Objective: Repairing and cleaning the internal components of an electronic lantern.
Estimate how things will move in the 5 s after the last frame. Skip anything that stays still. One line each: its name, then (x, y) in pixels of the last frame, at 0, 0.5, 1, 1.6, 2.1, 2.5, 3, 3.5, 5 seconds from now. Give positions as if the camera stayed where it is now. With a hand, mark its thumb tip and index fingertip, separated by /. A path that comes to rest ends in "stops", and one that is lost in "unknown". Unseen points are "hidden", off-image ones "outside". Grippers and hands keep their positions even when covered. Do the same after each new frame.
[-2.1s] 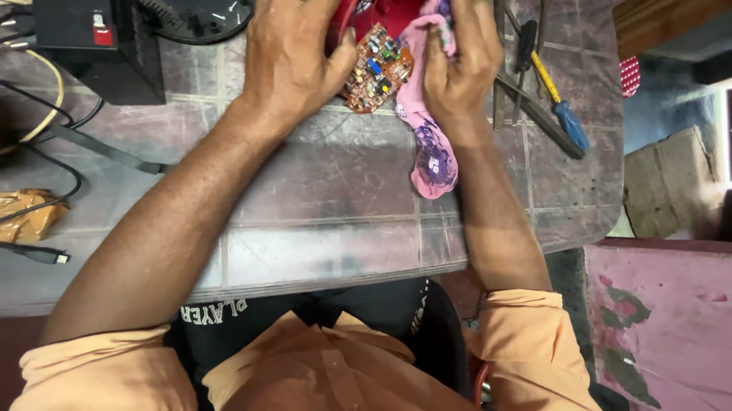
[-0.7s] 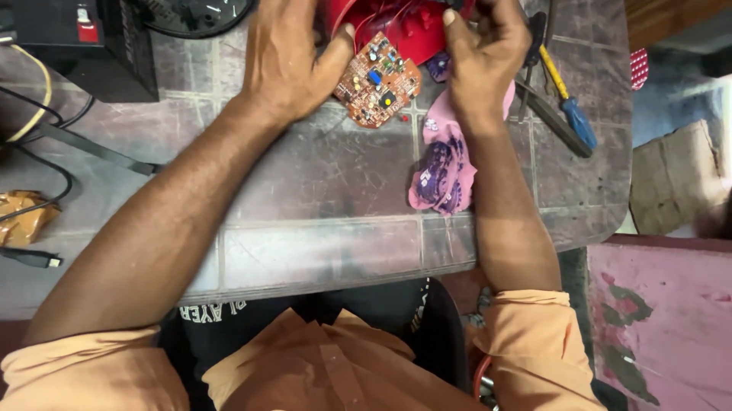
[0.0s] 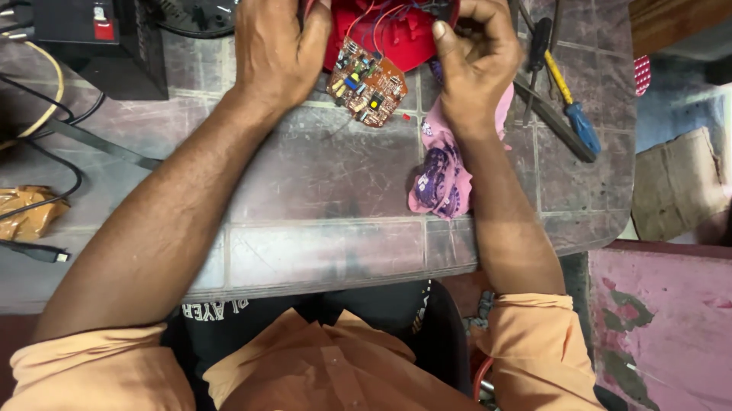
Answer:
red electric lantern: (383, 25) (372, 28) (365, 11) (343, 23) (342, 16) (342, 18) (348, 37) (351, 40) (349, 22)
wired circuit board: (367, 85) (372, 98) (369, 98) (349, 108) (350, 101) (337, 98) (320, 117) (321, 117) (308, 103)
pink and purple cloth: (446, 155) (446, 155) (446, 155) (446, 155) (446, 155) (452, 144) (458, 130) (435, 156) (435, 156)
left hand: (315, 5)/outside (322, 30)/outside (302, 20)/outside (305, 9)/outside (279, 22)/outside (280, 14)/outside (309, 9)/(317, 1) (308, 9)/(317, 0) outside
right hand: (436, 24)/(452, 17) (440, 24)/outside (417, 56)/outside (398, 53)/(408, 1) (393, 64)/outside (461, 75)/(476, 54) (517, 76)/(519, 70) (391, 125)/(426, 59) (490, 70)/(503, 55)

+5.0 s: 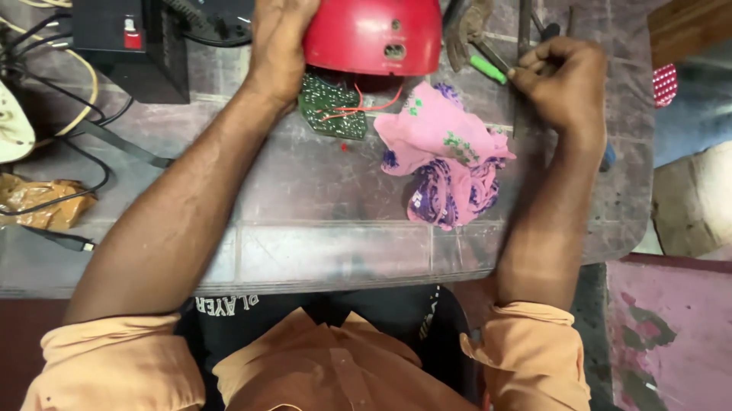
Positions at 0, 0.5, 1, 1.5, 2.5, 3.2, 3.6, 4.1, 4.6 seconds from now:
red electric lantern: (373, 30) (386, 42) (381, 25) outside outside outside outside outside outside
wired circuit board: (332, 107) (347, 108) stops
green-handled screwdriver: (480, 64) (536, 40) (482, 105) (581, 27) (573, 65) (653, 64) (585, 81) stops
left hand: outside (332, 0)/(336, 12) outside outside outside outside outside outside outside
right hand: (511, 76)/(526, 61) (525, 55)/(530, 64) (467, 95)/(497, 85) (536, 34)/(548, 23) (464, 92)/(490, 75) (498, 95)/(515, 77) (464, 100)/(473, 81) (467, 101)/(472, 87) (468, 102)/(482, 84)

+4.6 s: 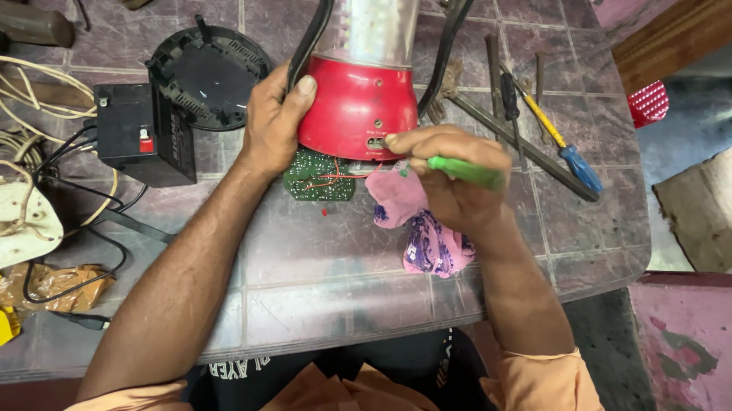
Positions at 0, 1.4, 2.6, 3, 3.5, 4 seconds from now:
green-handled screwdriver: (440, 164) (486, 161) (429, 160) (429, 145) (487, 121) (487, 95)
left hand: (311, 83)/(321, 65) (316, 85)/(316, 41) (320, 87)/(318, 40) (323, 91)/(319, 40) (321, 88)/(319, 39) (317, 78)/(307, 30)
right hand: (414, 163)/(422, 148) (423, 154)/(433, 151) (392, 149)/(398, 146) (395, 144)/(398, 145) (438, 141)/(442, 137) (444, 120)/(443, 114)

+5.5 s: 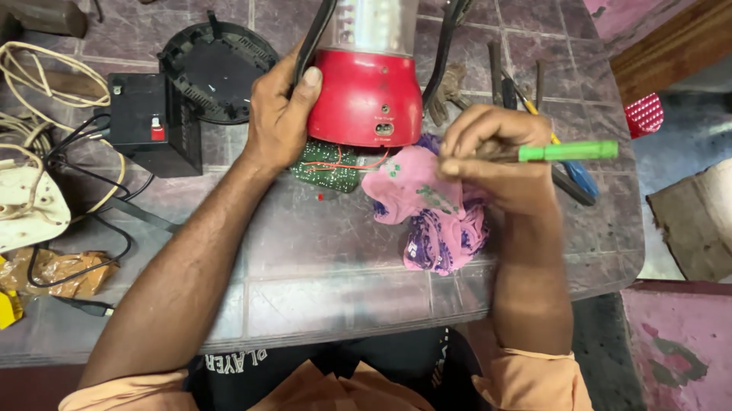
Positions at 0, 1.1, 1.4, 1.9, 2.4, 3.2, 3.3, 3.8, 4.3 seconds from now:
green-handled screwdriver: (528, 153) (460, 166) (452, 169) (459, 169) (467, 176) (460, 178) (451, 181) (464, 171) (473, 174)
right hand: (436, 170)/(448, 161) (408, 142)/(423, 146) (404, 148)/(416, 149) (409, 146)/(420, 148) (420, 145)/(428, 150) (419, 139)/(430, 147) (409, 143)/(421, 150) (418, 133)/(431, 141) (427, 142)/(440, 149)

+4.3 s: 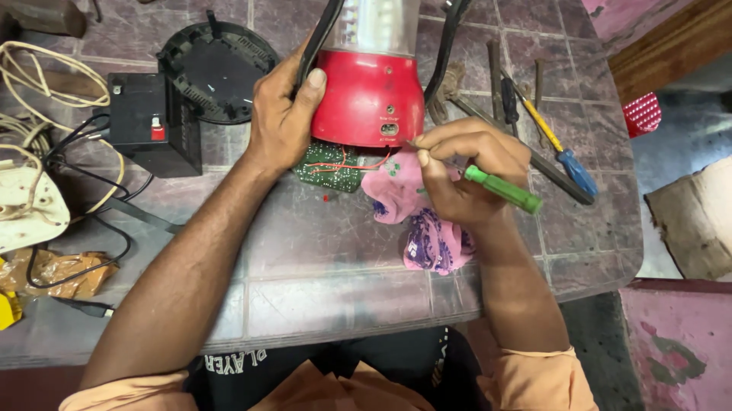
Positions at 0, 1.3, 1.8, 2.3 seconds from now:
red electric lantern: (369, 66) (380, 77) stops
green-handled screwdriver: (475, 174) (460, 163) (476, 158) (491, 148)
left hand: (321, 74)/(319, 31) (332, 87)/(334, 36) stops
right hand: (428, 141)/(442, 148) (413, 144)/(426, 152) (422, 148)/(436, 146) (444, 161)/(454, 160)

